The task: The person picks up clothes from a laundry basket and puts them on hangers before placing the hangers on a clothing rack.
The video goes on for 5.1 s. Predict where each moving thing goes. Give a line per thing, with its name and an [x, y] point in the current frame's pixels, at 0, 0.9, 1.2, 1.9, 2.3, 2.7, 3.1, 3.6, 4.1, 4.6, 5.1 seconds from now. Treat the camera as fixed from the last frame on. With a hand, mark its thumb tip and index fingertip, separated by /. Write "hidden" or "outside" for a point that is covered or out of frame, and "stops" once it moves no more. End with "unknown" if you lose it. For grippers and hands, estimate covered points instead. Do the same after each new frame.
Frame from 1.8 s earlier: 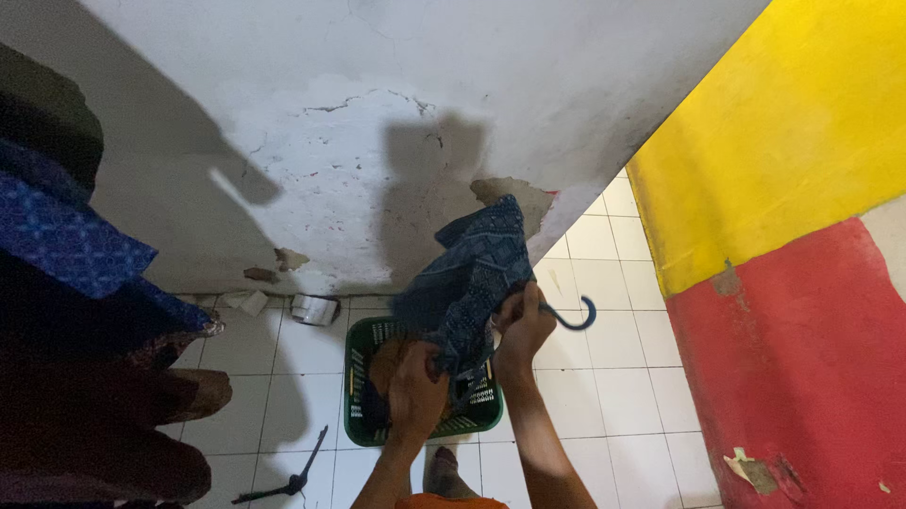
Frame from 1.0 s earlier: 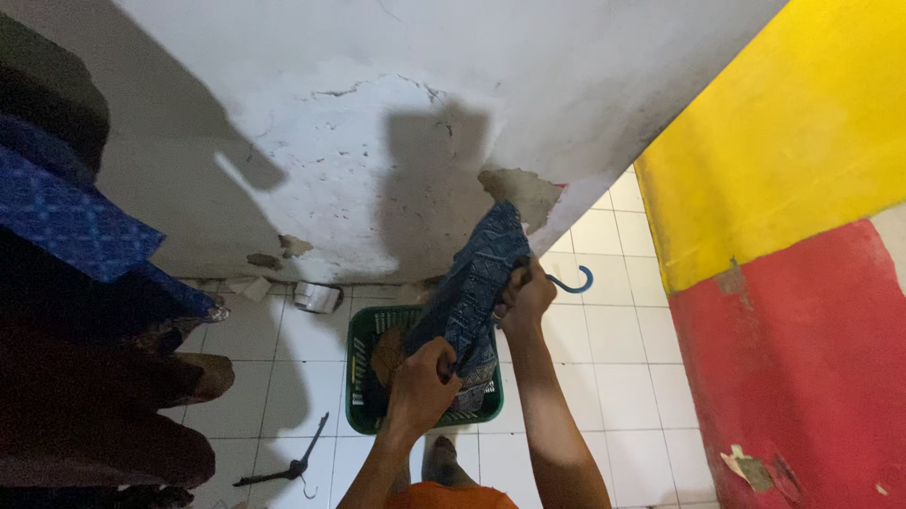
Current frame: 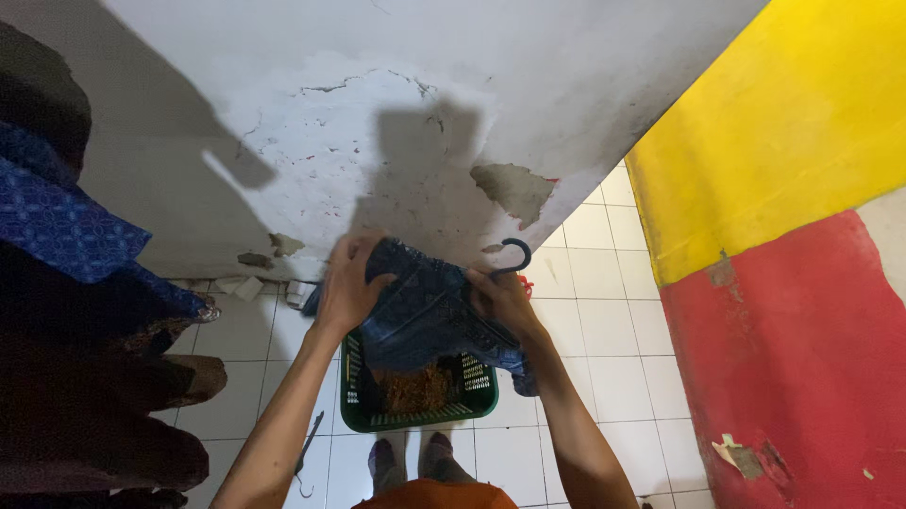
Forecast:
blue patterned shirt: [425, 311] [418, 339] [437, 349] [426, 359] [427, 364] [403, 346] [426, 345] [408, 360] [394, 354] [395, 299] [384, 303]
blue plastic hanger: [484, 277] [474, 300] [472, 308] [452, 319] [431, 313] [420, 295] [426, 289] [407, 300] [408, 292] [375, 278] [358, 244]
left hand: [391, 275]/[382, 233] [371, 313]/[365, 266] [402, 301]/[409, 298] [403, 301]/[401, 296] [427, 312]/[428, 306] [392, 304]/[389, 303] [421, 335]/[411, 292] [401, 308]/[399, 297] [414, 297]/[397, 274] [394, 281]/[385, 256] [378, 259]/[376, 231]
right hand: [472, 271]/[477, 290] [471, 301]/[467, 317] [464, 317]/[466, 330] [454, 324]/[452, 332] [435, 319]/[436, 312] [468, 308]/[466, 303] [479, 283]/[478, 283] [439, 351]/[443, 308] [440, 310]/[438, 303] [410, 344]/[420, 300] [395, 355]/[392, 358]

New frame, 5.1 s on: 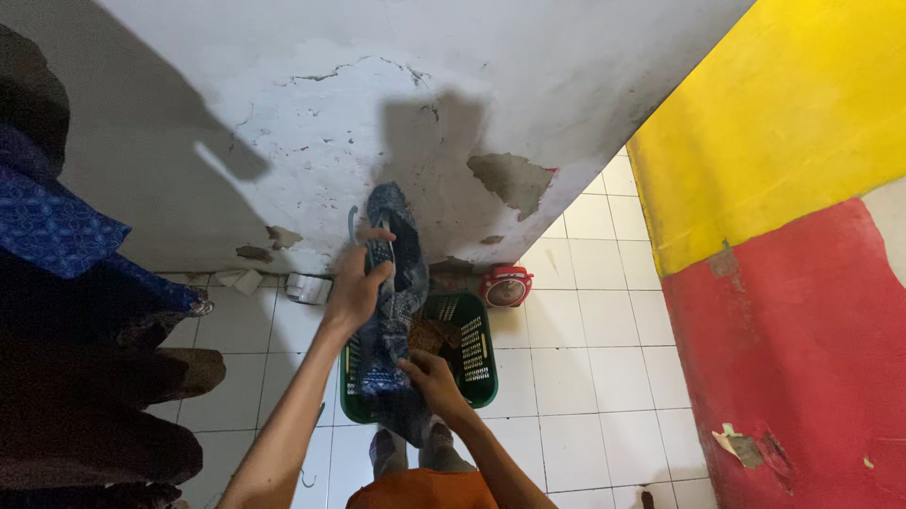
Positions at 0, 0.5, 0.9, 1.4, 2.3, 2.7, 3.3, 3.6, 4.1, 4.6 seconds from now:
blue patterned shirt: [394, 311] [369, 301] [369, 286] [372, 310] [359, 243] [412, 277] [425, 333] [435, 334] [433, 323] [418, 292]
blue plastic hanger: [371, 252] [313, 193] [285, 183] [274, 216] [364, 210] [426, 283] [416, 270] [413, 287] [436, 284] [446, 250]
left hand: [389, 267]/[389, 240] [341, 199]/[334, 177] [319, 193]/[305, 171] [298, 211]/[262, 190] [379, 223]/[385, 191] [419, 296]/[447, 272] [397, 267]/[399, 257] [412, 296]/[395, 278] [426, 279]/[418, 265] [459, 303]/[453, 283]
right hand: [402, 364]/[398, 367] [390, 382]/[424, 340] [422, 350]/[454, 324] [449, 327]/[448, 329] [458, 340]/[455, 327] [451, 302]/[451, 268] [448, 309]/[461, 300] [450, 316]/[469, 310] [467, 315]/[466, 301] [464, 288]/[475, 281]

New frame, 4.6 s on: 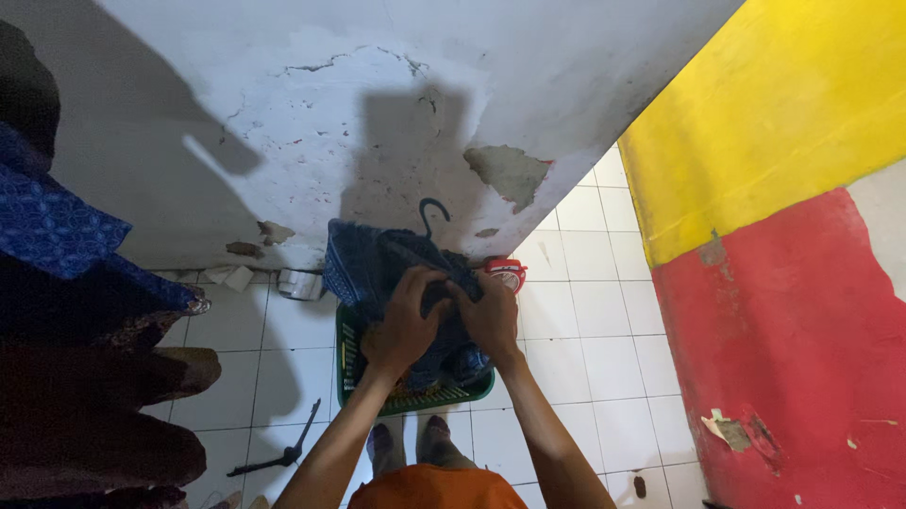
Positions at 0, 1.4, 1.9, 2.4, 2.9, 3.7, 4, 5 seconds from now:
blue patterned shirt: [403, 290] [381, 263] [384, 286] [366, 303] [363, 276] [363, 303] [341, 317] [73, 422]
blue plastic hanger: [430, 246] [403, 252] [371, 239] [336, 247] [333, 252] [342, 229] [306, 238] [56, 381]
left hand: [446, 300]/[439, 279] [420, 255]/[405, 250] [398, 245]/[382, 246] [361, 244]/[346, 242] [360, 254]/[347, 248] [320, 263]/[320, 240] [275, 270]/[260, 248] outside
right hand: [450, 284]/[462, 276] [456, 312]/[465, 286] [473, 323]/[470, 307] [478, 359]/[475, 352] [520, 307]/[520, 278] [364, 225]/[364, 223] [326, 246]/[325, 243] [118, 398]/[109, 388]

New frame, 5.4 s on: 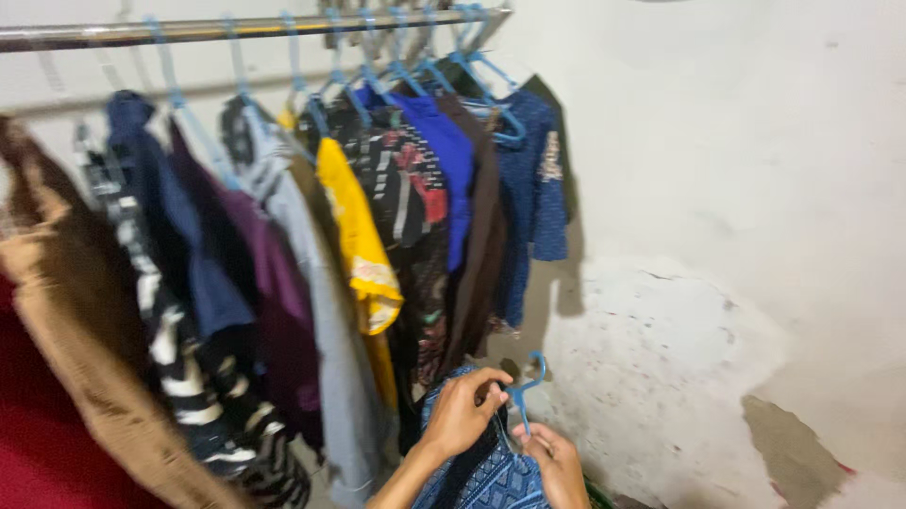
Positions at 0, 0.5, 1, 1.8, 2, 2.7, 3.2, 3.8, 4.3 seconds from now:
blue patterned shirt: [484, 460] [547, 409] [582, 327] [506, 275] [492, 238] [490, 225] [498, 224] [480, 224] [489, 230]
blue plastic hanger: [518, 396] [572, 309] [592, 180] [534, 88] [539, 43] [487, 38] [477, 46] [493, 73] [493, 73]
left hand: [505, 396]/[507, 379] [517, 270]/[520, 251] [498, 197]/[473, 180] [481, 192]/[457, 164] [475, 186]/[449, 160] [486, 216]/[454, 208] [494, 222]/[469, 217] [426, 213]/[392, 219] [410, 232]/[392, 225]
right hand: [524, 435]/[516, 435] [596, 350]/[587, 345] [611, 233]/[602, 235] [514, 144]/[508, 143] [523, 97]/[519, 96] [482, 85]/[485, 84] [473, 100]/[478, 91] [529, 132]/[527, 122] [540, 154]/[537, 135]

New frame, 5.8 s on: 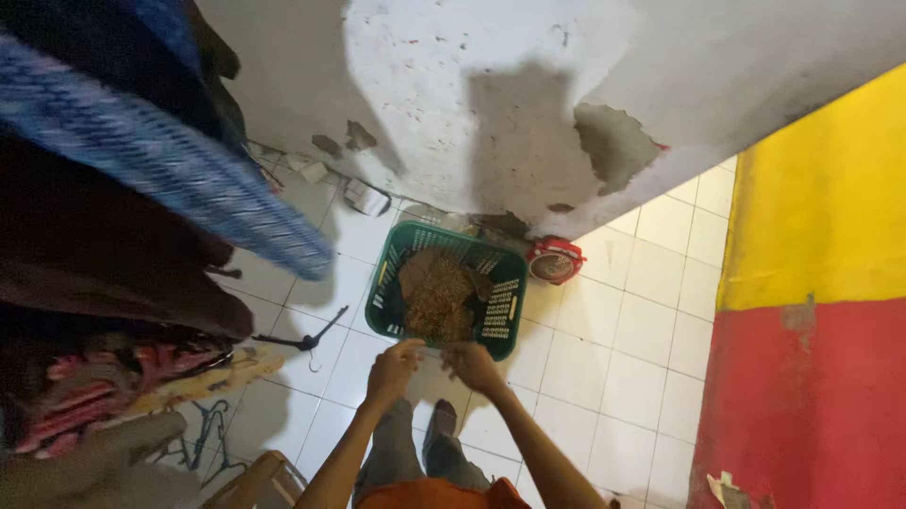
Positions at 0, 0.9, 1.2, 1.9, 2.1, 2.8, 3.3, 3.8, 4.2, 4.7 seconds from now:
left hand: [415, 351]/[421, 341] [330, 461]/[339, 434] [304, 477]/[315, 449] [319, 461]/[330, 448] [318, 465]/[330, 455] [279, 446]/[287, 433] [274, 436]/[285, 424] [297, 416]/[311, 400] [274, 430]/[285, 419] [262, 435]/[272, 427]
right hand: [445, 355]/[443, 358] [367, 426]/[362, 429] [340, 448]/[331, 451] [364, 453]/[363, 448] [378, 457]/[376, 453] [396, 429]/[393, 424] [392, 427]/[390, 425] [385, 414]/[379, 414] [382, 437]/[380, 437] [383, 433]/[382, 432]

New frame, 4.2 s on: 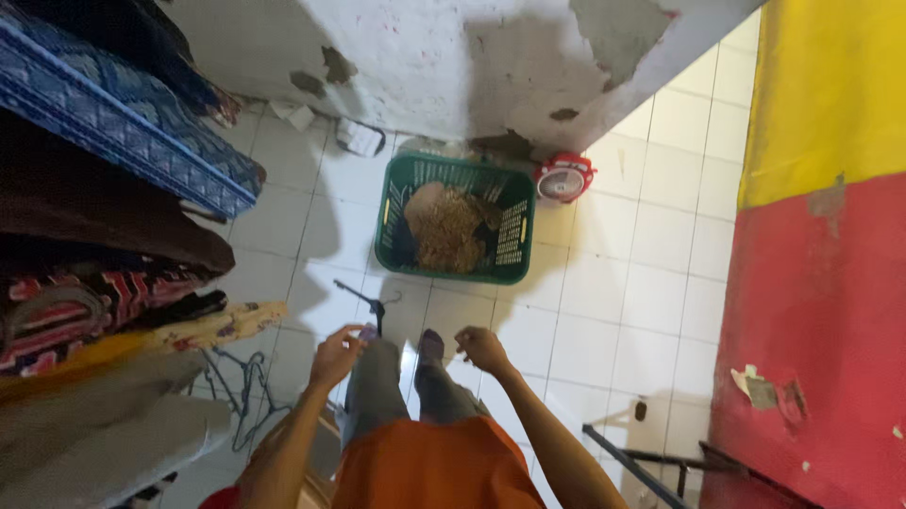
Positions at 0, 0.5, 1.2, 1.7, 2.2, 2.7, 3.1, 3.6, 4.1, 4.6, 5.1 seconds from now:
black hanger with metal hook: [375, 305] [375, 305] [375, 305] [375, 305] [375, 305] [375, 305] [437, 293] [550, 239] [593, 156] [585, 90] [617, 42]
left hand: [360, 341]/[367, 330] [350, 347]/[357, 339] [364, 349]/[371, 342] [374, 342]/[382, 334] [405, 316]/[411, 309] [420, 264]/[427, 260] [425, 247]/[428, 243] [457, 269]/[464, 249] [492, 223]/[487, 226] [494, 177]/[489, 161] [445, 207]/[443, 204]
right hand: [459, 337]/[457, 337] [460, 333]/[457, 333] [462, 344]/[460, 346] [462, 370]/[458, 371] [460, 344]/[456, 347] [428, 322]/[437, 300] [432, 308]/[435, 311] [504, 275]/[498, 280] [521, 222]/[529, 211] [522, 202]/[524, 196] [564, 167]/[564, 167]

